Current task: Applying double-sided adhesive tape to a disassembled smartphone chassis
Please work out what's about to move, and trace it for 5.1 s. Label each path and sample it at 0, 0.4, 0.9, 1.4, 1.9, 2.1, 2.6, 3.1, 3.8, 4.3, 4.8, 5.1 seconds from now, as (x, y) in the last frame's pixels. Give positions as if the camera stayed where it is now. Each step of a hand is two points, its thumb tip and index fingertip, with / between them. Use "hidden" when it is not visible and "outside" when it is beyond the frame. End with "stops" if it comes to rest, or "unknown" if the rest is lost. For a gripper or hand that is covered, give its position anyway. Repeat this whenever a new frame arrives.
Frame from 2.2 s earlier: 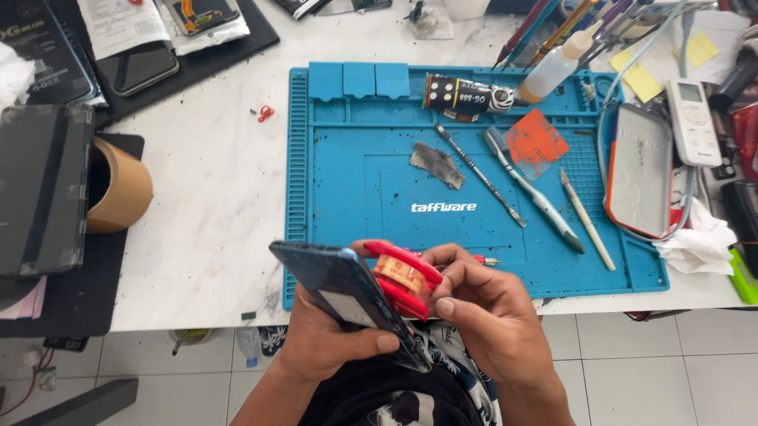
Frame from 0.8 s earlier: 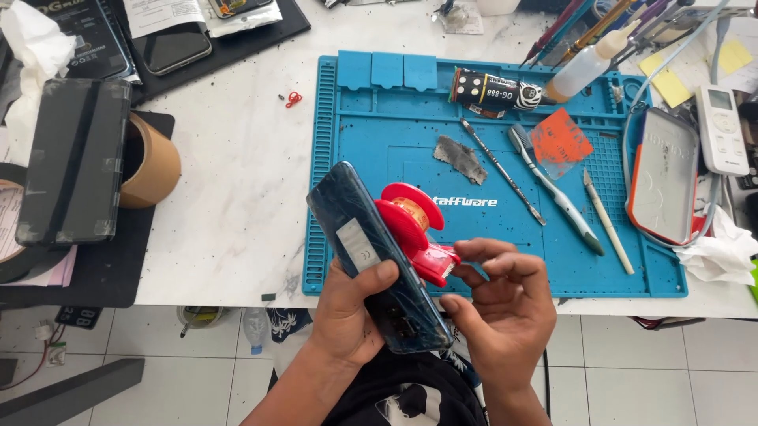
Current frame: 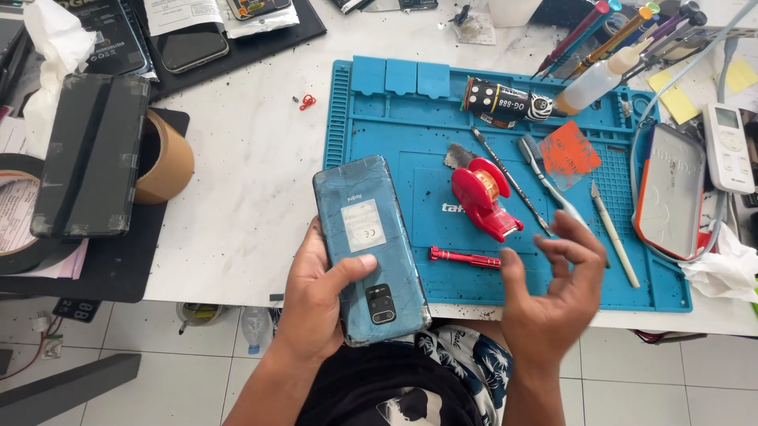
blue smartphone with cracked back: (371, 250) (387, 259) (408, 284) (420, 277) (412, 276) (414, 280) (417, 281) (422, 281) (361, 268) (378, 277) (379, 283) (391, 288)
small piece of clear tape: hidden (488, 318) (449, 364) (446, 354) (455, 366) (452, 359) (451, 358) (452, 350) (493, 318) hidden hidden hidden
left hand: (370, 257)/(356, 209) (397, 319)/(370, 207) (407, 349)/(373, 216) (418, 342)/(385, 210) (411, 337)/(380, 211) (413, 346)/(382, 214) (412, 347)/(387, 216) (415, 345)/(390, 216) (374, 346)/(357, 231) (418, 355)/(373, 241) (419, 355)/(377, 248) (415, 359)/(391, 260)
right hand: (507, 249)/(543, 242) (482, 326)/(490, 322) (450, 365)/(438, 260) (441, 356)/(428, 286) (454, 370)/(441, 253) (455, 364)/(446, 244) (449, 364)/(435, 263) (445, 357)/(435, 263) (498, 314)/(493, 259) (444, 372)/(451, 302) (426, 357)/(448, 293) (455, 328)/(450, 296)

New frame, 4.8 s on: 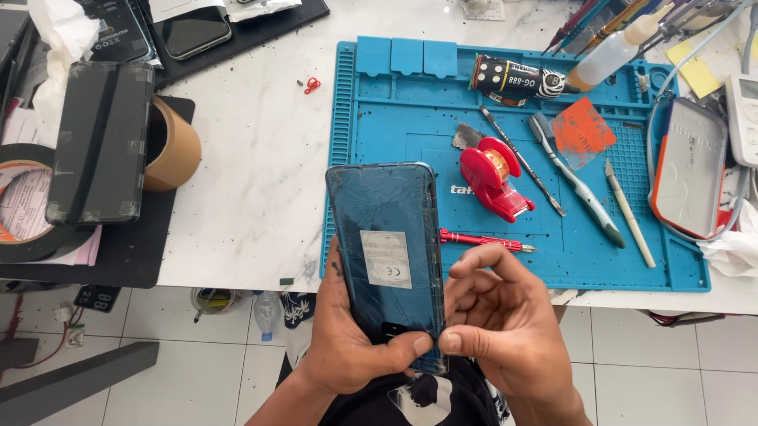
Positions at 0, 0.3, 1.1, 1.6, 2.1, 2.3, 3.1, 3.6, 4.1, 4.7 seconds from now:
blue smartphone with cracked back: (388, 264) (401, 269) (399, 264) (384, 250) (396, 251) (395, 250) (395, 251) (398, 256) (411, 264) (393, 255)
small piece of clear tape: hidden hidden (456, 316) (465, 308) (437, 286) (434, 290) hidden hidden (455, 311) (460, 312)
left hand: (430, 334)/(386, 229) (426, 338)/(401, 242) (436, 335)/(395, 235) (427, 303)/(417, 266) (439, 301)/(432, 289) (434, 294)/(430, 289) (424, 303)/(422, 307) (438, 301)/(436, 300) (456, 316)/(447, 313) (435, 308)/(427, 280)
right hand: (438, 337)/(459, 275) (466, 308)/(461, 277) (472, 326)/(482, 298) (497, 328)/(500, 294) (491, 330)/(476, 285) (490, 337)/(471, 291) (502, 339)/(492, 292) (494, 322)/(492, 291) (463, 307)/(512, 267) (464, 312)/(515, 267)

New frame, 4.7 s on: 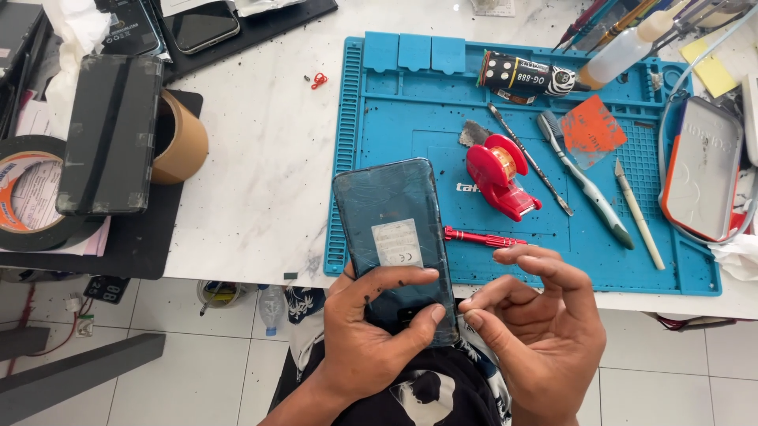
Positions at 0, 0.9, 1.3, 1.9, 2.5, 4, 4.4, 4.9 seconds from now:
blue smartphone with cracked back: (396, 252) (404, 254) (394, 251) (358, 230) (359, 230) (396, 226) (395, 228) (382, 229)
red tape dispenser: (501, 176) (501, 176) (501, 176) (501, 176) (501, 179) (443, 306) (445, 296) (435, 295)
small piece of clear tape: (462, 310) (456, 299) (446, 298) hidden hidden hidden hidden hidden
left hand: (437, 306)/(430, 277) (444, 303)/(441, 304) (435, 301)/(434, 299) (394, 272)/(387, 255) (392, 267)/(388, 253) (421, 324)/(418, 268) (430, 319)/(419, 263) (430, 319)/(412, 267)
right hand: (466, 310)/(519, 265) (470, 308)/(509, 286) (473, 308)/(505, 282) (532, 249)/(549, 217) (513, 204)/(520, 195) (513, 327)/(488, 287) (498, 313)/(496, 289) (484, 318)/(511, 230)

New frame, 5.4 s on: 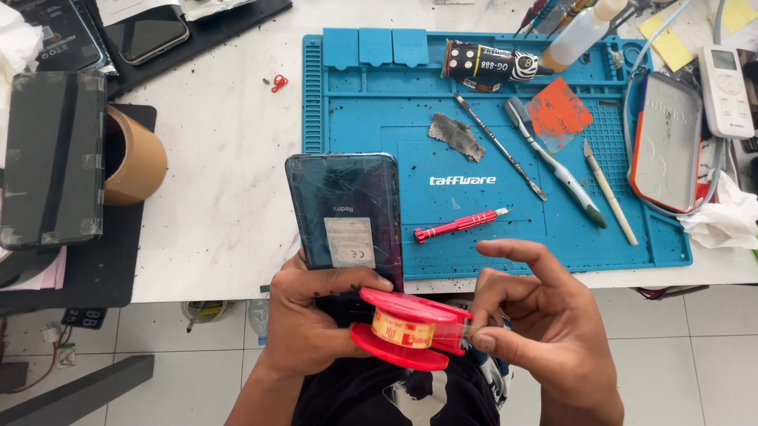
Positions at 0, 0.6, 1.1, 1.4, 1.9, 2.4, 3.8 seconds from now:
blue smartphone with cracked back: (348, 237) (369, 238) (368, 245) (369, 243) (374, 222) (333, 227) (362, 237)
red tape dispenser: (409, 328) (427, 336) (428, 333) (415, 338) (445, 293) (476, 150) (463, 153)
small piece of clear tape: hidden hidden hidden (470, 308) (488, 274) hidden (431, 286)
left hand: (395, 328)/(383, 287) (416, 336)/(398, 297) (415, 337)/(400, 293) (406, 332)/(397, 298) (421, 320)/(403, 260) (368, 255)/(363, 232) (424, 289)/(423, 288)
right hand: (473, 330)/(476, 248) (506, 340)/(506, 262) (489, 329)/(479, 265) (468, 311)/(505, 251) (495, 336)/(593, 257) (490, 180)/(572, 138) (459, 326)/(497, 249)

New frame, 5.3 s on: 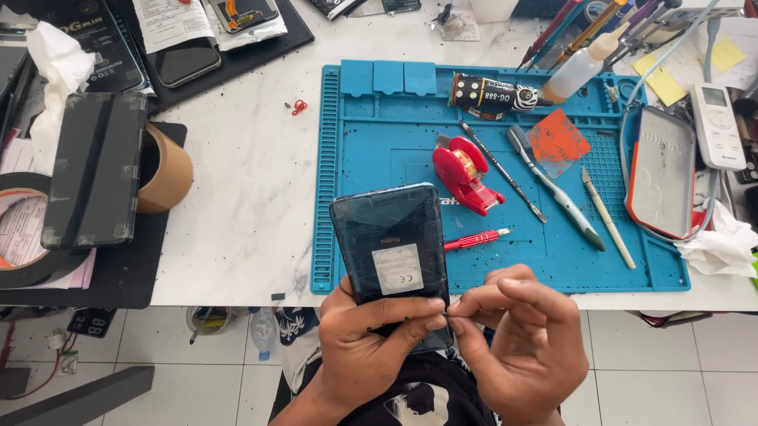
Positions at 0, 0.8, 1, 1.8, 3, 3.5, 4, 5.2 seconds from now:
blue smartphone with cracked back: (393, 267) (384, 257) (382, 258) (381, 258) (419, 289) (430, 297) (430, 293) (398, 271)
small piece of clear tape: (448, 311) (451, 312) (449, 312) (450, 309) (462, 355) (459, 350) (456, 347) (477, 327)
left hand: (443, 315)/(434, 306) (425, 313)/(321, 221) (441, 318)/(319, 227) (421, 314)/(324, 224) (441, 339)/(445, 326) (446, 350)/(449, 345) (445, 344)/(442, 342) (437, 315)/(430, 295)
right hand: (455, 315)/(505, 284) (455, 310)/(488, 273) (454, 309)/(486, 272) (451, 310)/(487, 281) (474, 365)/(545, 354) (470, 356)/(529, 339) (464, 345)/(510, 332) (484, 325)/(518, 284)

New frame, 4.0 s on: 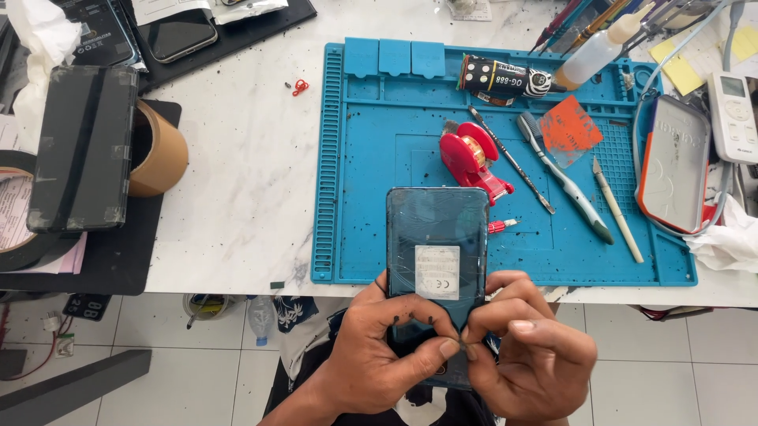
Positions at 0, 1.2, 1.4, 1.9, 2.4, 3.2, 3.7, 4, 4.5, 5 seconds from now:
blue smartphone with cracked back: (436, 284) (403, 260) (401, 256) (391, 260) (391, 262) (390, 264) (382, 264) (379, 258) (374, 259) (391, 274)
small piece of clear tape: (463, 341) (483, 319) (473, 326) (457, 321) (460, 314) (456, 318) (454, 316) (445, 316) hidden hidden
left hand: (451, 337)/(448, 335) (443, 307)/(435, 286) (431, 298)/(420, 261) (425, 305)/(359, 223) (436, 316)/(364, 233) (428, 317)/(366, 237) (440, 320)/(355, 239) (434, 316)/(339, 216) (425, 314)/(330, 209) (429, 327)/(350, 227)
right hand: (471, 338)/(522, 327) (490, 317)/(527, 276) (483, 319)/(505, 277) (465, 316)/(497, 276) (465, 310)/(502, 278) (460, 316)/(502, 282) (461, 317)/(496, 286) (497, 324)/(501, 293) (540, 331)/(554, 295) (443, 335)/(464, 344)

